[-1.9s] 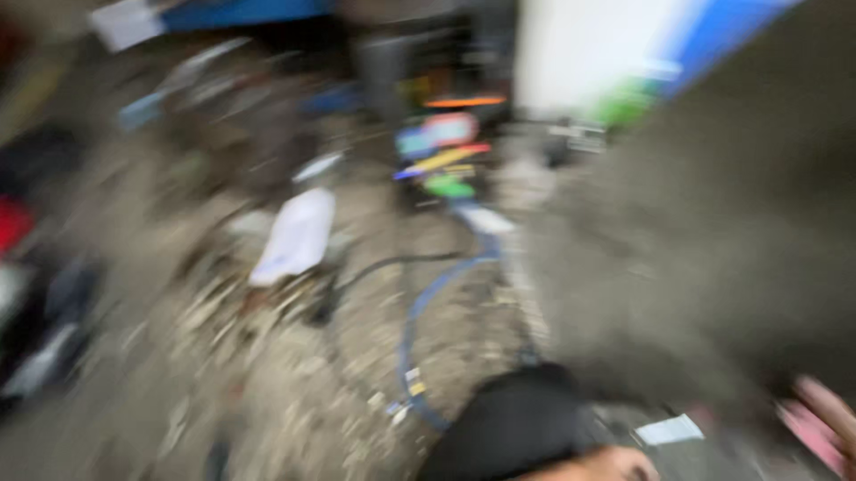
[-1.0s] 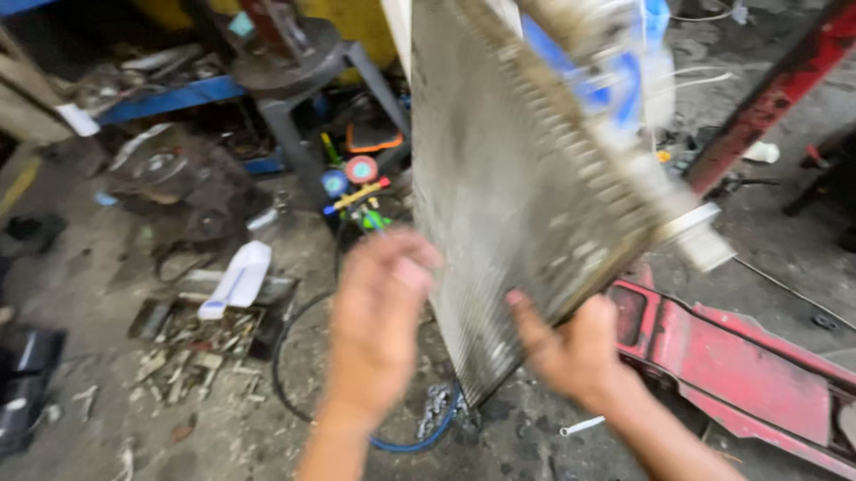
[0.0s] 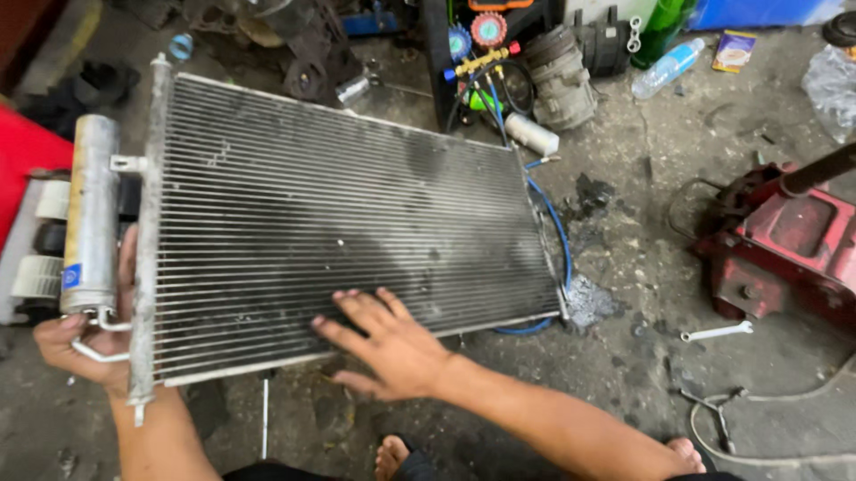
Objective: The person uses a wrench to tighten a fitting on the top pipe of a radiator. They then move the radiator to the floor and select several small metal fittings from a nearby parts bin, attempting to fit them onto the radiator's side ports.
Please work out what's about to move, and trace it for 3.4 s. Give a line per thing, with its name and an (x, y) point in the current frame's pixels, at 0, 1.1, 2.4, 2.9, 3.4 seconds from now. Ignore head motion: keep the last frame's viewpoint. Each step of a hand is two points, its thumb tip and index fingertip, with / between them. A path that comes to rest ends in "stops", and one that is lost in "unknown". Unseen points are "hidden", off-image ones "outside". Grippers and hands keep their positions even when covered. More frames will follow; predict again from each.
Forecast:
aluminium finned radiator (AC condenser): (341, 227) (526, 112) (209, 174) outside outside
left hand: outside/(45, 224) outside/(298, 35) outside unknown
right hand: (338, 379)/(317, 321) (550, 145)/(584, 121) (353, 212)/(396, 165) (110, 405)/(135, 396) (228, 243)/(237, 235)

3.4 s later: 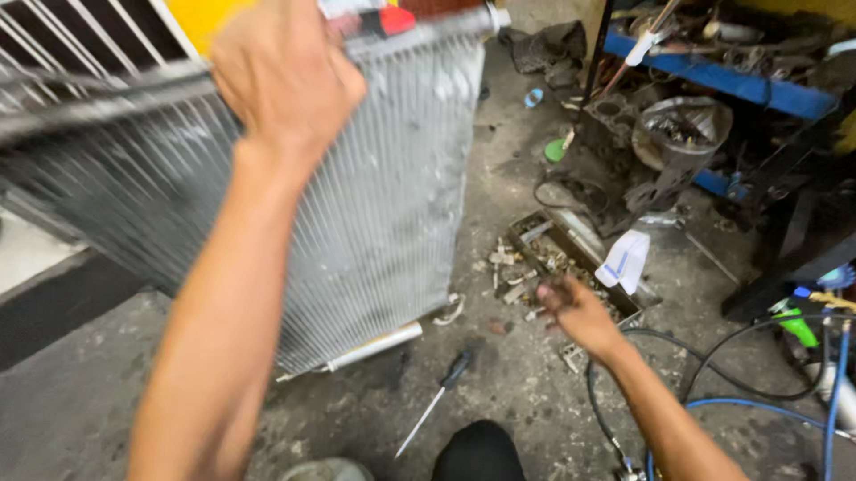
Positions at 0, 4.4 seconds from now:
aluminium finned radiator (AC condenser): (321, 200) (412, 196)
left hand: (318, 30)/outside (415, 80)/(350, 54)
right hand: (542, 298)/(542, 292) (588, 320)/(591, 314)

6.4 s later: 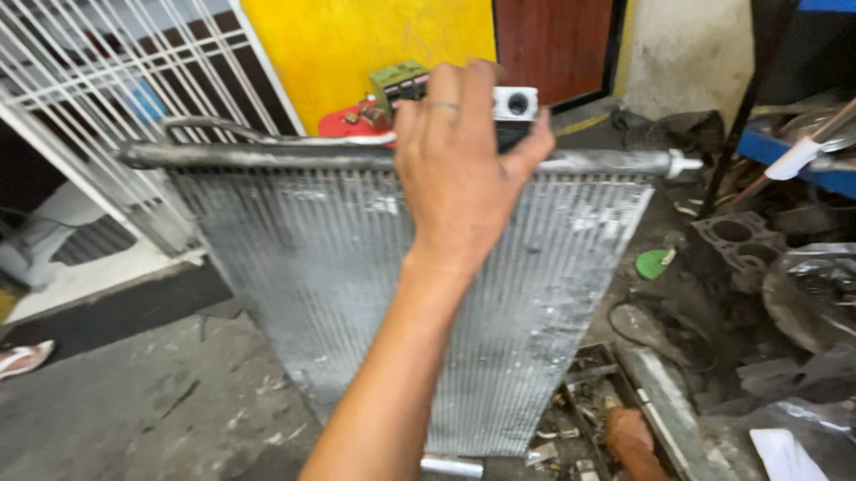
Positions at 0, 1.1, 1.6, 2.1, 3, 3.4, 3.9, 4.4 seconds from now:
aluminium finned radiator (AC condenser): (401, 287) (361, 377) (376, 337) (366, 381) (393, 461) outside (399, 478) (399, 478)
left hand: (541, 111)/(495, 73) (621, 238)/(617, 181) (314, 190)/(294, 199) (267, 245)/(278, 256) outside/(567, 469) outside outside (566, 433)/(563, 420)
right hand: (610, 416)/(611, 414) (720, 262)/(737, 222) outside/(585, 424) outside outside outside outside outside

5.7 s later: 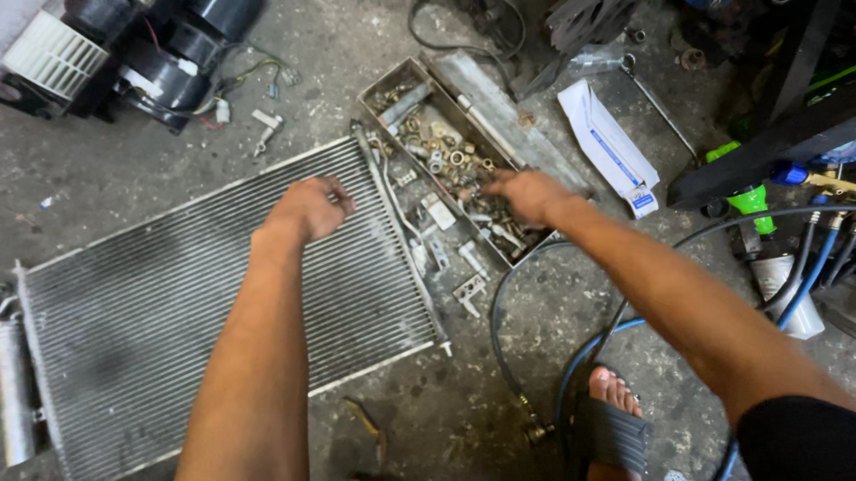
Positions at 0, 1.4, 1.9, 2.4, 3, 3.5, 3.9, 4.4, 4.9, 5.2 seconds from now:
aluminium finned radiator (AC condenser): (227, 314) (227, 314) (227, 314) (227, 314) (197, 295) (228, 290) (223, 306) (237, 318) (252, 315) (249, 311)
left hand: (349, 209)/(344, 201) (320, 214)/(310, 207) (315, 185)/(310, 177) (276, 173)/(275, 158) (272, 163)/(273, 149) (221, 239)/(221, 228) (239, 222)/(234, 215) (247, 225)/(244, 217) (257, 209)/(256, 197) (258, 215)/(255, 201)
right hand: (522, 205)/(482, 190) (503, 199)/(486, 195) (482, 190)/(470, 172) (378, 191)/(367, 172) (405, 211)/(412, 174) (412, 206)/(431, 201) (414, 211)/(434, 206) (426, 245)/(446, 236) (440, 250)/(453, 241) (428, 245)/(437, 237)

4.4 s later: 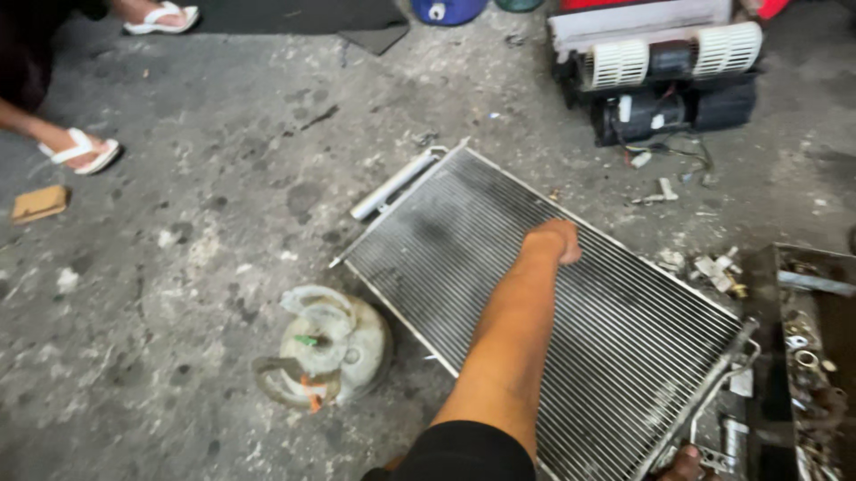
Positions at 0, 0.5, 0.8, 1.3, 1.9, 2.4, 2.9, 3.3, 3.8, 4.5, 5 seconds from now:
aluminium finned radiator (AC condenser): (535, 307) (528, 311) (520, 304) (512, 307) stops
left hand: (570, 252)/(566, 243) (591, 251)/(591, 242) (586, 255)/(586, 243) (590, 275)/(581, 262) (566, 280)/(555, 269) (577, 285)/(560, 275) (628, 305)/(615, 286) (667, 325)/(655, 310) (636, 310)/(621, 297) (644, 311)/(633, 297) (621, 315)/(608, 307)
right hand: (688, 411)/(703, 422) (688, 426)/(698, 430) (676, 409)/(684, 410) (723, 416)/(720, 416) (830, 396)/(834, 388) (794, 459)/(802, 453) (829, 386)/(825, 368) (764, 434)/(757, 397) (816, 437)/(840, 432) (806, 400)/(805, 388) (756, 372)/(760, 357)

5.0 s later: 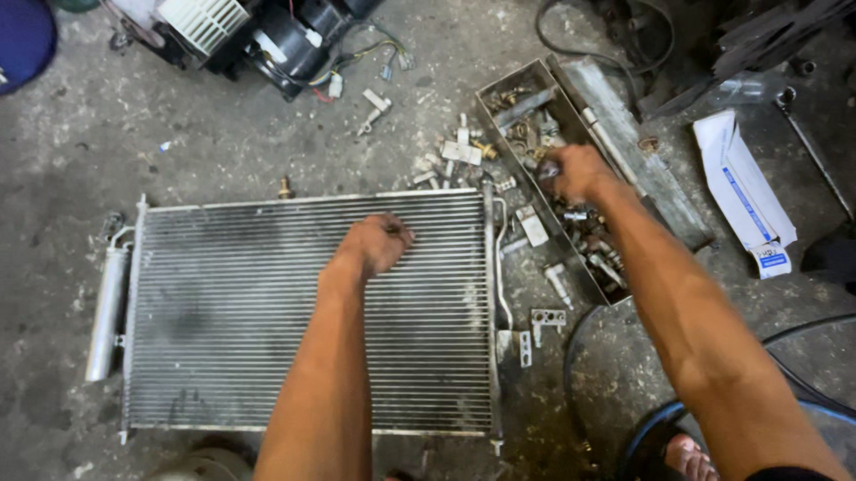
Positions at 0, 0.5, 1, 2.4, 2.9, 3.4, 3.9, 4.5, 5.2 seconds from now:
aluminium finned radiator (AC condenser): (308, 318) (308, 318) (308, 318) (308, 318) (308, 318) (308, 318) (308, 318) (322, 326) (255, 321)
left hand: (411, 236)/(403, 233) (429, 230)/(420, 225) (396, 240)/(386, 233) (396, 236)/(386, 229) (401, 236)/(392, 229) (394, 239)/(385, 230) (381, 244)/(372, 238) (519, 332)/(514, 310) (387, 420)/(382, 355)
right hand: (547, 185)/(544, 169) (602, 140)/(603, 125) (620, 233)/(618, 211) (604, 187)/(605, 169) (606, 270)/(615, 259) (590, 230)/(585, 197) (624, 261)/(618, 252) (588, 221)/(592, 215) (559, 188)/(564, 183)

